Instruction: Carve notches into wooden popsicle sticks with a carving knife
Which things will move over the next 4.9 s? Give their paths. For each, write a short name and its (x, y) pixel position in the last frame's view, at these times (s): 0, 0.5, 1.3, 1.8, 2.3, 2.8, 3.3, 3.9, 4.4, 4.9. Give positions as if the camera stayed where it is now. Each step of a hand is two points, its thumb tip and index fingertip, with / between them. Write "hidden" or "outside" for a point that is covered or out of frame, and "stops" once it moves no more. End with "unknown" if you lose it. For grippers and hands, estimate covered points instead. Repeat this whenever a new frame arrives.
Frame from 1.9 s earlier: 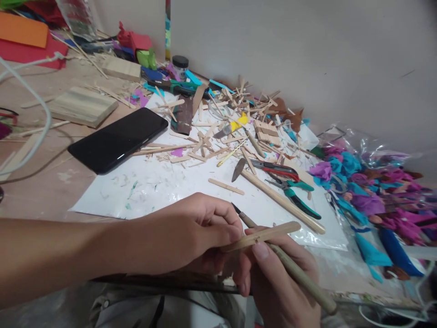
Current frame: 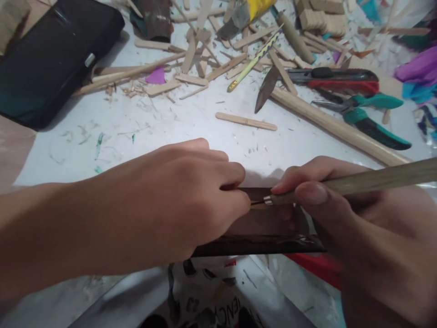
wooden-handled carving knife: (345, 186) (335, 188) (334, 204) (343, 218) (350, 193) (353, 199) (350, 197) (366, 203) (359, 218) (363, 207)
left hand: (220, 199)/(217, 223) (232, 203)/(217, 218) (229, 202)/(216, 220) (215, 195)/(204, 224) (218, 194)/(212, 222) (205, 197)/(207, 223) (205, 194)/(207, 224) (211, 193)/(215, 222) unknown
right hand: (284, 178)/(283, 202) (277, 185)/(276, 195) (268, 195)/(272, 211) (264, 205)/(272, 219) (270, 195)/(279, 204) (271, 191)/(277, 203) (259, 202)/(274, 203) (271, 190)/(283, 204) (259, 201)/(267, 218) (252, 196)/(264, 220)

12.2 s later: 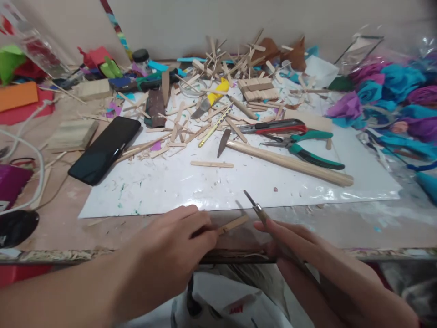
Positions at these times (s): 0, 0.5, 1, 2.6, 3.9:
wooden-handled carving knife: (287, 250) (336, 252) (354, 257) (343, 251) (271, 244)
notched wooden popsicle stick: (223, 230) (225, 239) (227, 250) (229, 232) (213, 226)
left hand: (198, 240)/(209, 252) (242, 231)/(241, 232) (245, 226)/(241, 226) (220, 229)/(212, 237) (197, 256)/(215, 236)
right hand: (283, 256)/(260, 224) (312, 248)/(313, 227) (327, 253)/(332, 231) (316, 250)/(301, 233) (269, 247)/(243, 237)

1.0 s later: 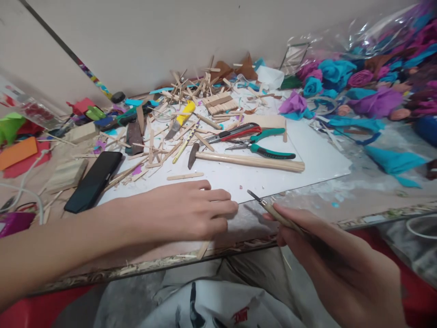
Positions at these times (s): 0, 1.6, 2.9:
wooden-handled carving knife: (297, 231) (293, 228) (238, 235)
notched wooden popsicle stick: (203, 248) (204, 231) (192, 229)
left hand: (217, 224)/(215, 225) (194, 230)/(190, 239) (178, 258)/(195, 238)
right hand: (284, 233)/(275, 212) (275, 232)/(264, 220) (237, 238)/(218, 234)

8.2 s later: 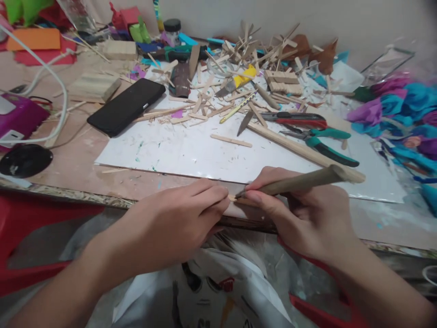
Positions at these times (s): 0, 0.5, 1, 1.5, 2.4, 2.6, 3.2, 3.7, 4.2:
wooden-handled carving knife: (290, 184) (319, 183) (298, 185) (295, 184) (292, 195) (293, 188) (321, 175) (307, 183) (304, 184)
left hand: (219, 221)/(226, 205) (223, 219)/(228, 204) (224, 218)/(227, 206) (226, 219)/(228, 209) (226, 217)/(226, 214) (225, 218)/(227, 209) (223, 220)/(227, 208) (224, 221)/(227, 213) (226, 218)/(229, 209)
right hand: (246, 192)/(248, 202) (269, 186)/(266, 196) (263, 189)/(260, 195) (260, 182)/(258, 189) (251, 193)/(256, 198) (249, 189)/(252, 198) (268, 180)/(265, 191) (257, 189)/(255, 196) (256, 190)/(253, 197)

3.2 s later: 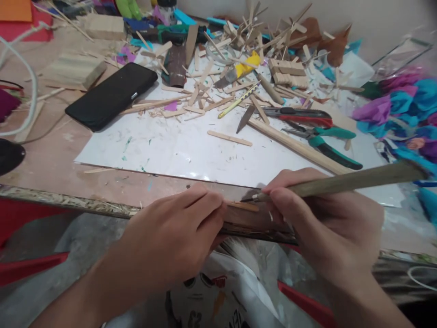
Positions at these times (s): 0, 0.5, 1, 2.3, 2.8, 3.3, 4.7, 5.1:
wooden-handled carving knife: (328, 185) (311, 193) (307, 193) (305, 204) (303, 211) hidden (302, 217) (303, 219)
right hand: (268, 186)/(264, 198) (255, 195)/(253, 202) (253, 195)/(251, 204) (253, 203)/(247, 206) (244, 203)/(241, 215) unknown

